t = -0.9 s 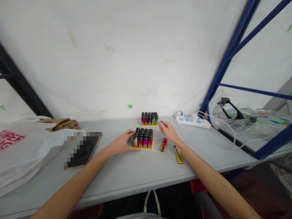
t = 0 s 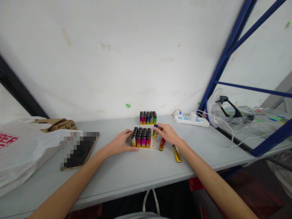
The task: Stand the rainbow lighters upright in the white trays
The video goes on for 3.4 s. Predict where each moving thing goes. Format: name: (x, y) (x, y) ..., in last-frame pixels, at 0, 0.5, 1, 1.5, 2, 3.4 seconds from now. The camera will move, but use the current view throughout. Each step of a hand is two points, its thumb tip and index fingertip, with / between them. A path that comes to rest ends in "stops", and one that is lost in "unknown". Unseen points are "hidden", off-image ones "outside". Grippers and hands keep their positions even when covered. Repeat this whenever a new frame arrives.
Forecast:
red and yellow lighter: (162, 144) (162, 144) (163, 144) (163, 123) (164, 130) (153, 136)
right hand: (153, 128)/(158, 133) (153, 136)/(157, 137) (159, 138)/(161, 133) (160, 121)/(159, 125) (159, 128)/(164, 134) (161, 138)/(164, 137)

